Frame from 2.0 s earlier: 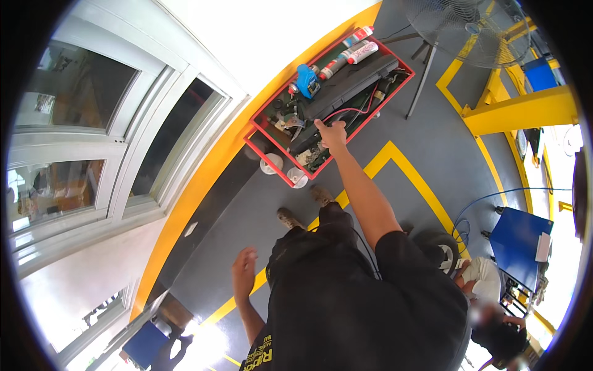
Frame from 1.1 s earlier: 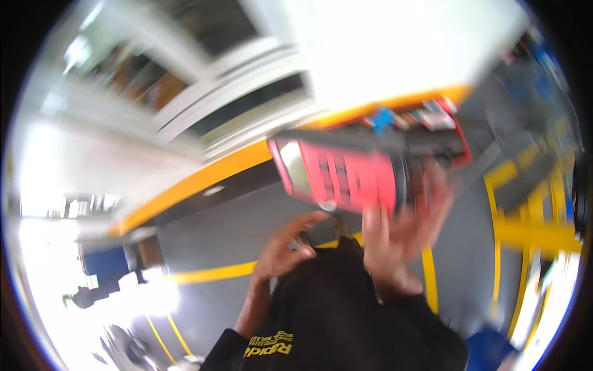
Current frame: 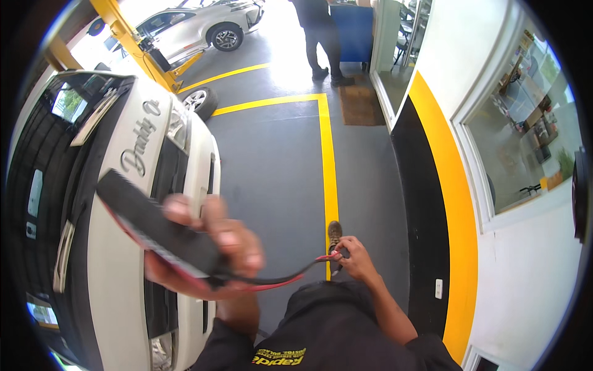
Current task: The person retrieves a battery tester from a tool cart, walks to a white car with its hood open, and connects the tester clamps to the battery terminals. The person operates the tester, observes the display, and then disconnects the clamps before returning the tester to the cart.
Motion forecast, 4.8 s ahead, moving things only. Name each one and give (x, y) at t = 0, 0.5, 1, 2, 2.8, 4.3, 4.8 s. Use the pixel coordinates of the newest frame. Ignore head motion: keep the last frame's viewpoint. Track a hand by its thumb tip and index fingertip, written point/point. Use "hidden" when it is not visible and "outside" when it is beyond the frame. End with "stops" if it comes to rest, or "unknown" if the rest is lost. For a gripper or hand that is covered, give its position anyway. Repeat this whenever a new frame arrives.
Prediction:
red battery tester with clamp leads: (162, 232) (182, 101) (256, 37) (233, 27) (248, 34) (275, 7) (281, 5)
left hand: (145, 258)/(177, 203) (191, 86)/(199, 93) (255, 41)/(257, 39) (236, 26)/(233, 29) (250, 32)/(247, 36) (275, 6)/(277, 7) (280, 4)/(283, 5)
right hand: (335, 253)/(339, 248) (298, 99)/(308, 99) (263, 35)/(265, 31) (304, 53)/(307, 53) (290, 5)/(291, 5) outside/(236, 0) (228, 12)/(227, 13)

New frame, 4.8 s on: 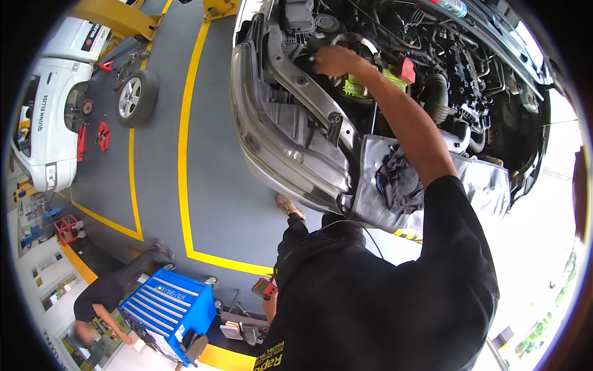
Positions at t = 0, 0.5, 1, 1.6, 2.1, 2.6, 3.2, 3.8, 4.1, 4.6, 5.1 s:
red battery tester with clamp leads: (265, 288) (258, 280) (259, 272) (259, 261) (262, 281) hidden hidden hidden (274, 288) (287, 306) (272, 316)
black battery cable with white tape and terminal: (350, 37) (339, 47) (341, 45) (358, 50) (358, 47) (356, 44) (355, 41) (352, 37) hidden hidden hidden
left hand: (276, 290)/(273, 292) (267, 281)/(266, 282) (269, 276)/(268, 280) (267, 264)/(267, 267) (272, 283)/(270, 287) unknown
right hand: (316, 71)/(321, 66) (338, 55)/(339, 52) (343, 57)/(346, 52) (359, 59)/(359, 54) (366, 61)/(362, 56) (363, 61)/(359, 54) (363, 60)/(359, 54) (367, 60)/(361, 53) (353, 49)/(347, 37) (182, 288)/(180, 289) (151, 324)/(150, 325)

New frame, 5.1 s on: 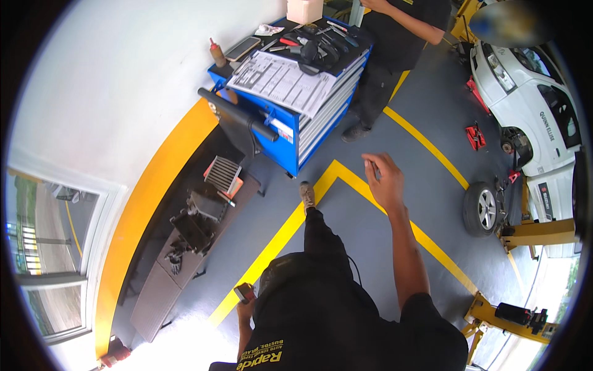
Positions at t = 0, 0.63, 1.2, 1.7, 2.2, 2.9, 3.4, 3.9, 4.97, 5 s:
red battery tester with clamp leads: (245, 294) (254, 268) (257, 264) hidden hidden (277, 265) (310, 307) (376, 341) outside outside
small silver wrench: hidden (319, 23) (319, 23) (337, 21) (387, 233) outside outside outside stops
left hand: (255, 296)/(251, 296) (267, 268)/(266, 277) (273, 260)/(271, 270) (256, 236)/(251, 243) (256, 216)/(250, 217) (277, 276)/(274, 268) (300, 317)/(297, 310) (371, 349)/(371, 342) outside outside
right hand: (368, 163)/(366, 158) (320, 54)/(317, 49) (322, 51)/(322, 47) (336, 20)/(340, 20) (391, 226)/(398, 225) outside outside outside outside outside

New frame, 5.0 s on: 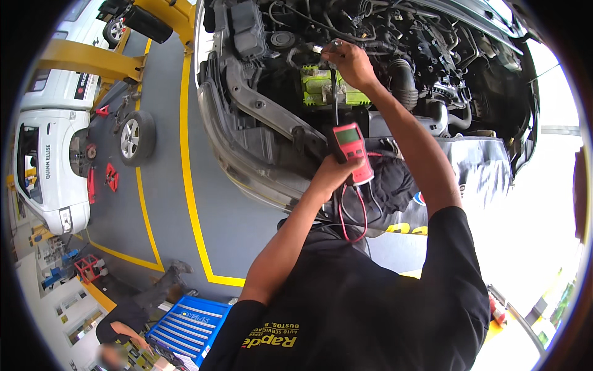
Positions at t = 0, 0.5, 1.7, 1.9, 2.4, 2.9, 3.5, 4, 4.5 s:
small silver wrench: (334, 52) (336, 58) (319, 52) (314, 53) (296, 45) (331, 60) (319, 50) (330, 60) (321, 52)
left hand: (365, 158)/(361, 155) (328, 126)/(317, 129) (310, 76)/(311, 64) (310, 77)/(310, 65) (308, 76)/(305, 64) (313, 75)/(315, 65) stops
right hand: (323, 55)/(324, 51) (329, 58)/(329, 58) (315, 56)/(318, 52) (309, 54)/(318, 53) (295, 50)/(301, 44) (328, 58)/(329, 58) (316, 48)/(319, 47) (328, 58)/(331, 60) (319, 52)/(325, 50)

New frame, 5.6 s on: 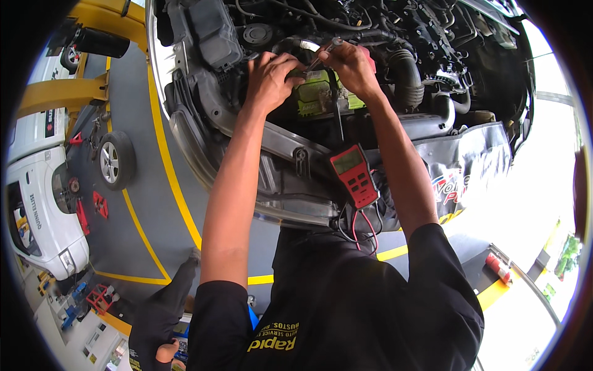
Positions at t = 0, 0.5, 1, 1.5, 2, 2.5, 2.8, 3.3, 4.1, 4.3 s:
small silver wrench: (321, 55) (304, 46) (317, 62) (301, 48) (319, 56) (316, 58) (322, 58) (326, 59) (307, 54) (311, 55)
black battery cable with white tape and terminal: (300, 43) (288, 45) (300, 43) (284, 45) (299, 44) (298, 43) (302, 43) (306, 44) (291, 44) (295, 43)
right hand: (317, 56)/(318, 54) (299, 47)/(306, 44) (319, 51)/(317, 56) (293, 47)/(308, 49) (321, 48)/(316, 54) (319, 45)/(324, 53) (324, 47)/(323, 55) (335, 49)/(332, 53) (308, 46)/(316, 43) (309, 44)/(316, 44)

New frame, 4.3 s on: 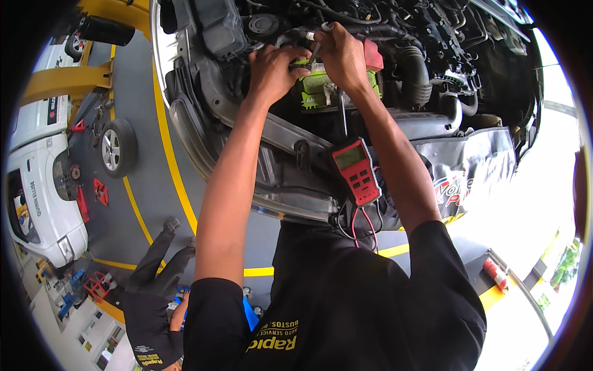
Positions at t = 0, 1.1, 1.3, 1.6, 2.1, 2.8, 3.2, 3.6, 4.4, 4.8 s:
small silver wrench: (317, 46) (329, 51) (330, 53) (326, 55) (316, 50) (321, 48) (331, 51) (332, 55) (330, 53) (379, 102)
left hand: (310, 71)/(305, 57) (307, 71)/(306, 60) (307, 71)/(306, 60) (311, 70)/(308, 60) (309, 71)/(305, 59) (311, 70)/(309, 53) (311, 70)/(311, 58) (309, 70)/(309, 60) (311, 68)/(308, 58) (322, 64)/(308, 41)
right hand: (316, 35)/(323, 36) (339, 38)/(331, 48) (345, 32)/(329, 45) (344, 28)/(325, 47) (321, 26)/(326, 38) (330, 31)/(334, 42) (345, 33)/(334, 44) (344, 38)/(337, 49) (342, 36)/(345, 49) (361, 11)/(351, 26)

